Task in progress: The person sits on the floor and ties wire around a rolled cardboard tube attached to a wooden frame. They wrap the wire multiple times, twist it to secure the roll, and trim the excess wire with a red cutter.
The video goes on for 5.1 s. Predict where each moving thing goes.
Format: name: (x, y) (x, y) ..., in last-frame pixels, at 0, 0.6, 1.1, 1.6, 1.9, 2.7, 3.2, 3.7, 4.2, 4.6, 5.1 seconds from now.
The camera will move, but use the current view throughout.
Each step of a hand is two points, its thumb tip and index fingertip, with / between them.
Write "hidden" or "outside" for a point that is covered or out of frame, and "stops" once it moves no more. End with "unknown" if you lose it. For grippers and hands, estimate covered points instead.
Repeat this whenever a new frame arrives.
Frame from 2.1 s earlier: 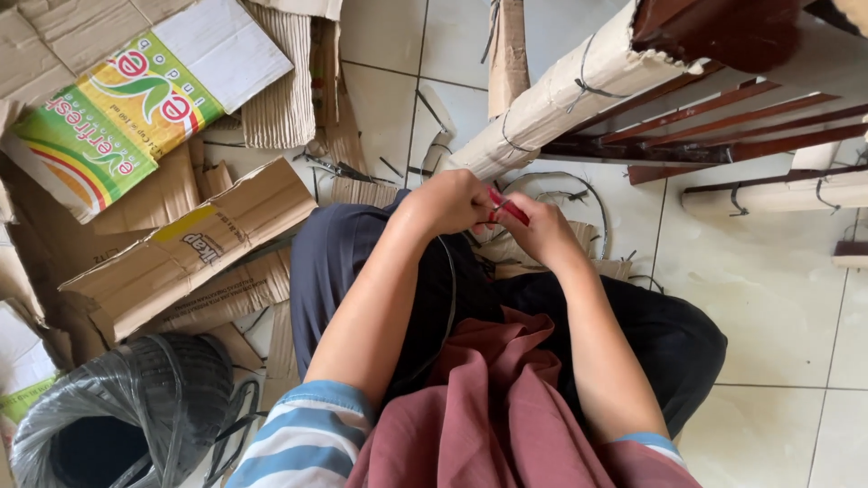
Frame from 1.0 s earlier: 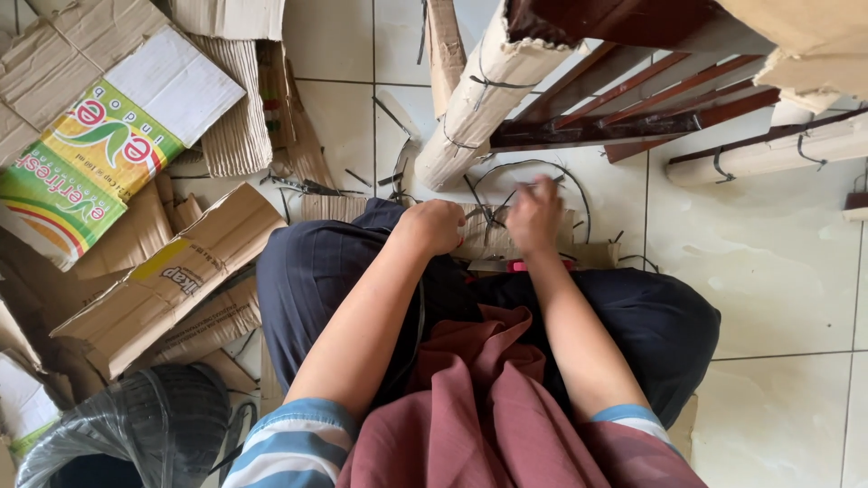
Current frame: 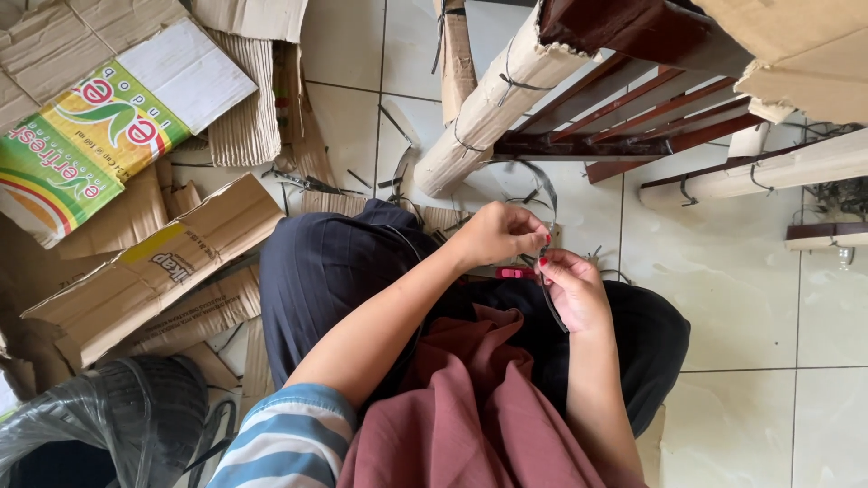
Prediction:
black plastic twine strip: (545, 247) (532, 237) (541, 232) (547, 231) (538, 228) (549, 203) (554, 202) (549, 223) (550, 206) (556, 197) (551, 199)
left hand: (543, 239)/(544, 238) (543, 213)/(542, 212) (544, 209)/(545, 212) (548, 216)/(546, 205) (537, 200)/(543, 191) (542, 205)/(545, 202) (547, 212)/(547, 207) (539, 207)/(547, 211) (541, 209)/(542, 208) (541, 213)/(539, 210) (544, 205)/(545, 203)
right hand: (538, 260)/(542, 255) (509, 285)/(516, 280) (568, 209)/(566, 207) (563, 210)/(563, 205) (556, 215)/(553, 211) (542, 212)/(544, 228) (543, 214)/(545, 236) (553, 235)/(548, 233) (554, 217)/(561, 205) (557, 208)/(558, 203) (558, 211)/(556, 212)

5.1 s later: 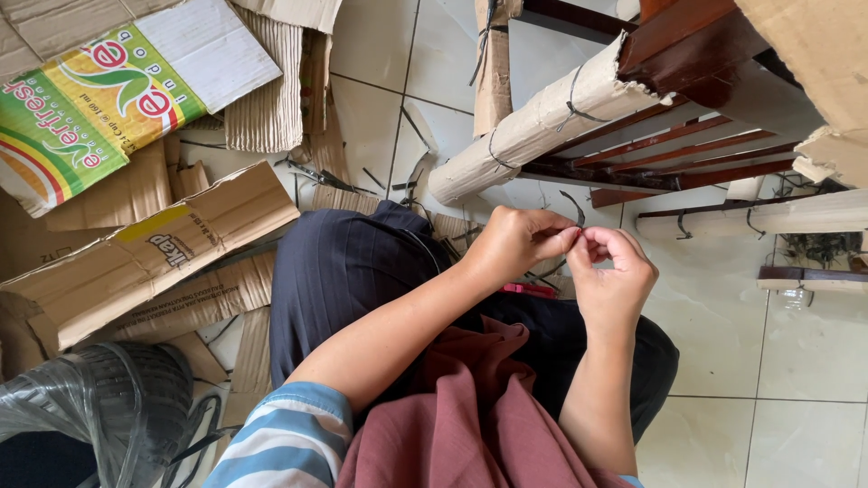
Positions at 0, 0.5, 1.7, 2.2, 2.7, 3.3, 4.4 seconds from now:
black plastic twine strip: (579, 224) (583, 225) (582, 224) (580, 227) (582, 239) (580, 251) (579, 253)
left hand: (574, 229)/(572, 227) (575, 232)/(575, 234) (567, 236)/(564, 234) (570, 238)/(566, 240) (571, 238)/(571, 241) (572, 245)/(576, 248) (575, 248)/(575, 241)

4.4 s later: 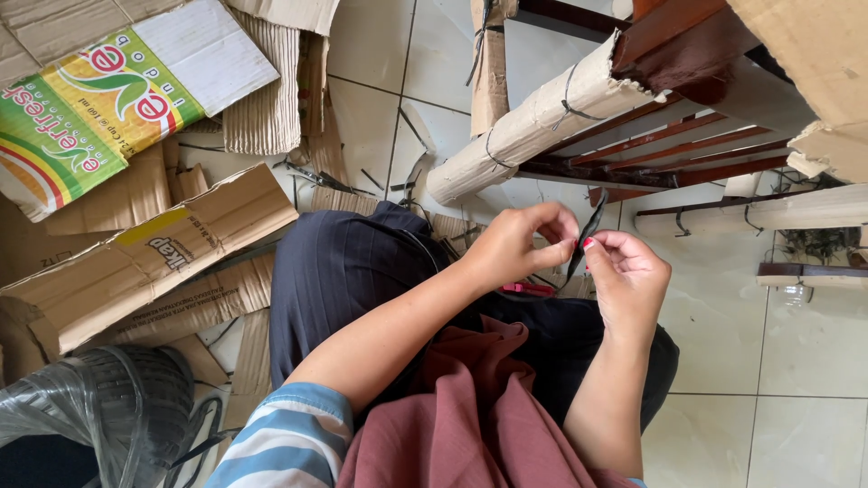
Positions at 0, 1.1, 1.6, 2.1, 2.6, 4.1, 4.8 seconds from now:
black plastic twine strip: (578, 251) (568, 255) (564, 258) (564, 258) (583, 265) (575, 280) (583, 282)
left hand: (573, 246)/(573, 239) (573, 241)/(571, 231) (573, 244)/(572, 239) (571, 243)/(571, 241) (569, 239)/(570, 240) (573, 243)/(588, 224) (576, 244)/(573, 239)

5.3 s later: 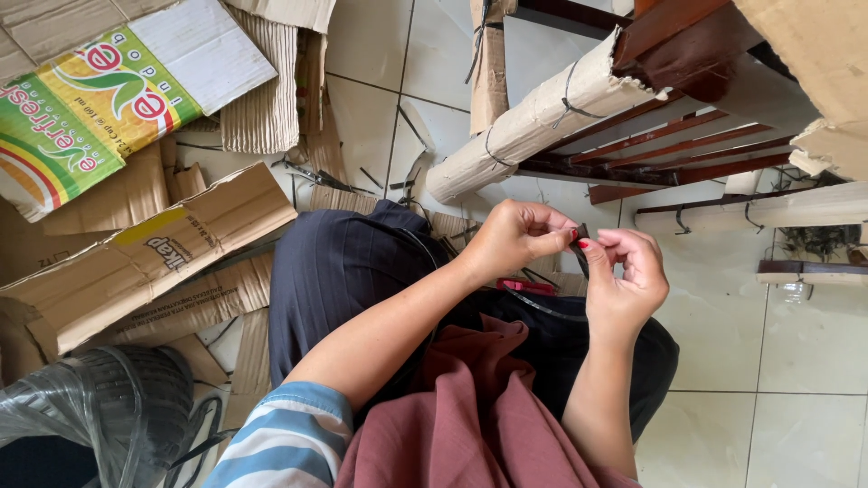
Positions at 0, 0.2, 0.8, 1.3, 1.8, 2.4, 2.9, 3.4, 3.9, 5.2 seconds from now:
black plastic twine strip: (582, 264) (580, 265) (577, 265) (569, 269) (565, 270) (554, 271) (527, 256) (543, 247) (490, 284) (541, 243)
thin black twine strand: hidden hidden hidden hidden hidden hidden (583, 242) (589, 231) (571, 204) (571, 204)
left hand: (571, 236)/(577, 231) (570, 236)/(575, 233) (571, 237)/(575, 233) (569, 241)/(578, 233) (568, 243)/(576, 224) (574, 239)/(576, 233) (546, 193)/(550, 192) (552, 248)/(558, 267) (511, 269)/(491, 275) (555, 252)/(568, 226)
right hand: (585, 235)/(602, 232) (583, 234)/(591, 234) (580, 235)/(588, 234) (588, 243)/(592, 241) (588, 247)/(603, 228) (585, 241)/(593, 231) (617, 234)/(613, 236) (634, 239)/(630, 224) (604, 228)/(592, 233) (562, 237)/(567, 236)

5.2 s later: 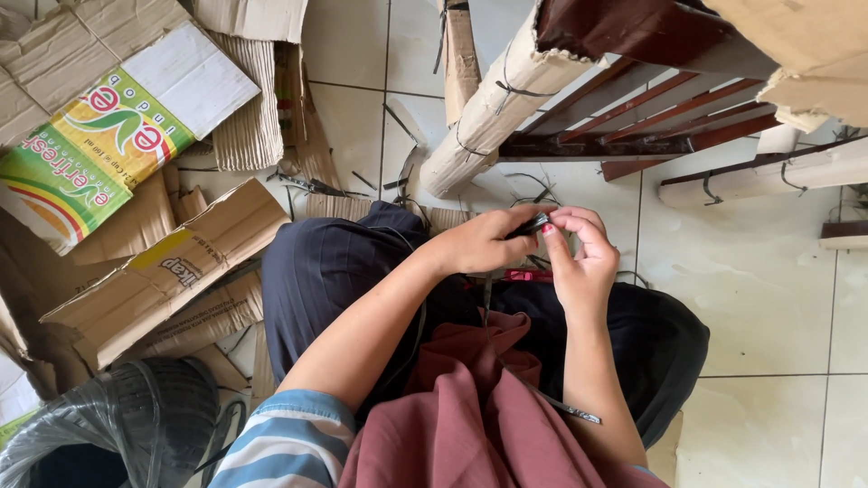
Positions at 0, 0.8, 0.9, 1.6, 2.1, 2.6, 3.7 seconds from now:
black plastic twine strip: (522, 233) (516, 254) (518, 251) (541, 290) (534, 302) (502, 203) (514, 201)
thin black twine strand: hidden hidden hidden (551, 247) (561, 245) (519, 249) hidden
left hand: (533, 243)/(552, 212) (541, 230)/(545, 216) (536, 216)/(540, 210) (535, 274)/(533, 279) (530, 264)/(527, 275) (485, 156)/(492, 179) (501, 220)/(534, 166)
right hand: (546, 225)/(551, 223) (551, 228)/(555, 228) (554, 228)/(555, 229) (601, 209)/(598, 213) (602, 219)/(589, 249) (529, 259)/(530, 282) (523, 207)/(528, 200)

